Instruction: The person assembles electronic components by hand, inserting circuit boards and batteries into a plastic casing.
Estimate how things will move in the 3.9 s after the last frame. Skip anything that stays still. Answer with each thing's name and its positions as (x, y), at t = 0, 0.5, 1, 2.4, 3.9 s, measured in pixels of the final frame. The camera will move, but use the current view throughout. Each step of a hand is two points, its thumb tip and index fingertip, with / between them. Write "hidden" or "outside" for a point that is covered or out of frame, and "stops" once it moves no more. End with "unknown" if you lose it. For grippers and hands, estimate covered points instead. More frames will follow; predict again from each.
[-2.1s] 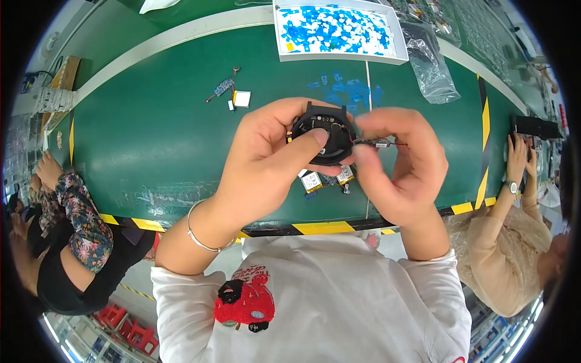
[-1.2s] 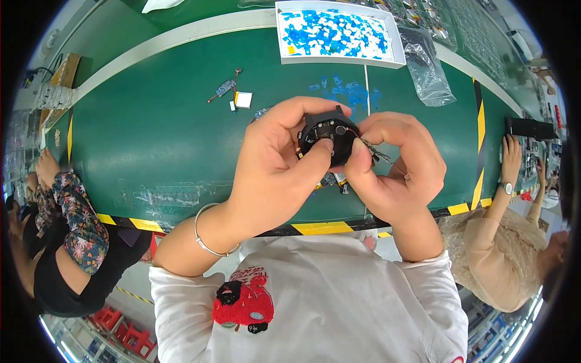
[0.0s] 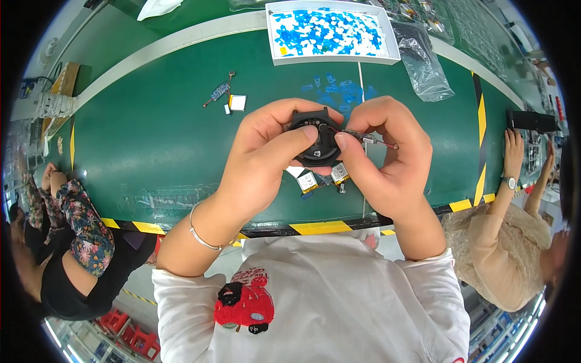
black round watch casing: (315, 139) (307, 138) (314, 140) (295, 140) (311, 144)
circuit board with wired battery: (368, 138) (361, 141) (363, 134) (335, 144) (359, 145)
left hand: (315, 127)/(332, 116) (318, 124)/(328, 123) (308, 144)/(316, 99) (294, 142)/(301, 103) (312, 142)/(329, 115)
right hand: (342, 137)/(356, 133) (338, 146)/(347, 137) (332, 141)/(329, 122) (304, 151)/(313, 135) (351, 144)/(348, 133)

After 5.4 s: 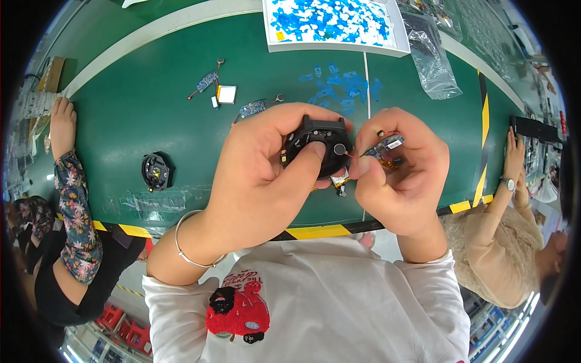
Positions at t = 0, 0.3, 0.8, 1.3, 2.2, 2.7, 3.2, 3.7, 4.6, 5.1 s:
circuit board with wired battery: (385, 147) (374, 143) (363, 157) (376, 155) (388, 156) (383, 163) (381, 170) (379, 168) (396, 148) (392, 148)
left hand: (318, 150)/(341, 126) (319, 155)/(341, 131) (331, 146)/(337, 128) (335, 139)/(341, 122) (330, 156)/(347, 123) (327, 157)/(347, 133) (325, 156)/(345, 136) (323, 157)/(343, 137) (331, 152)/(350, 139) (328, 153)/(349, 135)
right hand: (362, 161)/(364, 143) (348, 158)/(357, 141) (345, 154)/(355, 150) (356, 154)/(361, 144) (366, 151)/(373, 141) (364, 155)/(368, 148) (349, 163)/(363, 156) (349, 162)/(360, 155) (362, 160)/(367, 143) (355, 156)/(365, 143)

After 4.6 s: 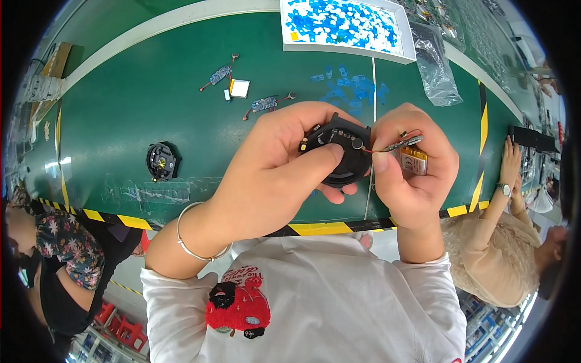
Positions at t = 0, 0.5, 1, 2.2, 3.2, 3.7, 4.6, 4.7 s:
black round watch casing: (337, 151) (336, 146) (337, 148) (336, 144) (327, 142) (324, 153) stops
circuit board with wired battery: (403, 145) (399, 146) (398, 147) (393, 154) (375, 124) (377, 132) (377, 139) (374, 138)
left hand: (343, 147)/(359, 136) (339, 147)/(359, 132) (343, 148)/(358, 134) (339, 141)/(358, 127) (341, 124)/(348, 127) (331, 140)/(347, 135) (331, 149)/(346, 137) (330, 146)/(346, 135)
right hand: (371, 156)/(377, 140) (364, 152)/(374, 140) (365, 154)/(375, 143) (361, 149)/(370, 143) (368, 140)/(369, 124) (372, 145)/(371, 128) (372, 155)/(368, 136) (370, 154)/(368, 137)

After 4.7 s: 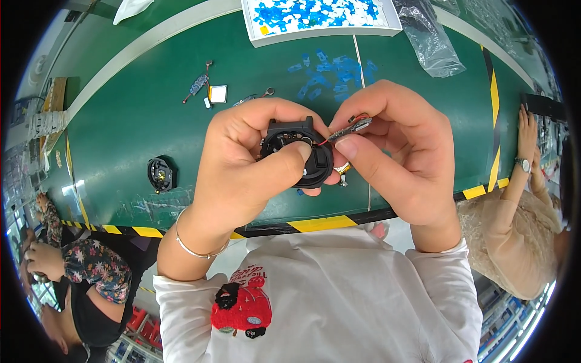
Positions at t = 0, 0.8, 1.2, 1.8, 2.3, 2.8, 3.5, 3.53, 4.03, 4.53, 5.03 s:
black round watch casing: (297, 154) (288, 155) (286, 152) (284, 163) (276, 168) (279, 153) (281, 161) (282, 162) (250, 143) (291, 144) (307, 136)
circuit board with wired battery: (351, 127) (363, 149) (359, 146) (371, 131) (354, 127) (295, 99) (291, 98) (293, 99) (255, 82) (296, 83) (324, 76)
left hand: (304, 142)/(322, 127) (306, 146)/(323, 131) (308, 147)/(325, 131) (302, 140)/(339, 125) (317, 156)/(334, 123) (319, 116)/(327, 105) (320, 118)/(324, 108) (322, 123)/(327, 112) (288, 91)/(292, 91) (305, 109)/(319, 97) (311, 132)/(328, 93)
right hand: (349, 146)/(342, 126) (353, 161)/(349, 142) (347, 148)/(343, 138) (355, 148)/(355, 126) (383, 128)/(373, 110) (350, 121)/(352, 114) (349, 125)/(352, 100) (350, 124)/(352, 101) (381, 89)/(365, 80) (346, 116)/(348, 104) (346, 117)/(344, 107)

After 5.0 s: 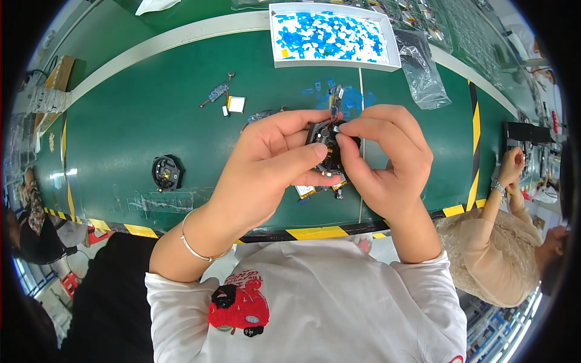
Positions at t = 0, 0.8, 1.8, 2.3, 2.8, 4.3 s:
black round watch casing: (330, 146) (331, 148) (313, 149) (445, 128) (494, 152) hidden
circuit board with wired battery: (336, 101) (342, 104) (315, 97) (452, 105) hidden hidden
black round watch casing: (168, 172) (168, 172) (168, 172) hidden hidden (291, 149)
circuit board with wired battery: (221, 95) (221, 95) (221, 95) (221, 95) (248, 73) (365, 155)
left hand: (322, 146)/(336, 115) (327, 155)/(336, 117) (316, 121)/(328, 113) (221, 81)/(220, 64) (250, 93)/(239, 90) (306, 174)/(290, 111)
right hand: (349, 137)/(350, 129) (351, 142)/(351, 134) (346, 142)/(346, 133) (451, 126)/(451, 135) (428, 125)/(441, 102) (345, 159)/(352, 148)

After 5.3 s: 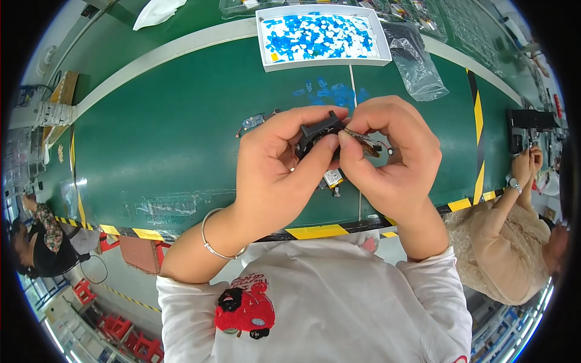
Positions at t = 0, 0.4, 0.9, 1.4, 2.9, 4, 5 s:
black round watch casing: (320, 138) (318, 137) (316, 141) (316, 149) (321, 154) (332, 155) (321, 157)
circuit board with wired battery: (363, 141) (361, 144) (364, 123) (363, 131) (363, 132) (363, 114) (312, 109)
left hand: (328, 141)/(336, 108) (324, 132)/(334, 113) (320, 128)/(333, 113) (324, 138)/(331, 129) (321, 143)/(335, 128) (330, 141)/(343, 130) (329, 131)/(335, 128)
right hand: (350, 139)/(358, 129) (347, 143)/(355, 135) (349, 134)/(350, 119) (350, 144)/(349, 129) (353, 148)/(351, 127) (363, 132)/(364, 122) (353, 141)/(359, 133)

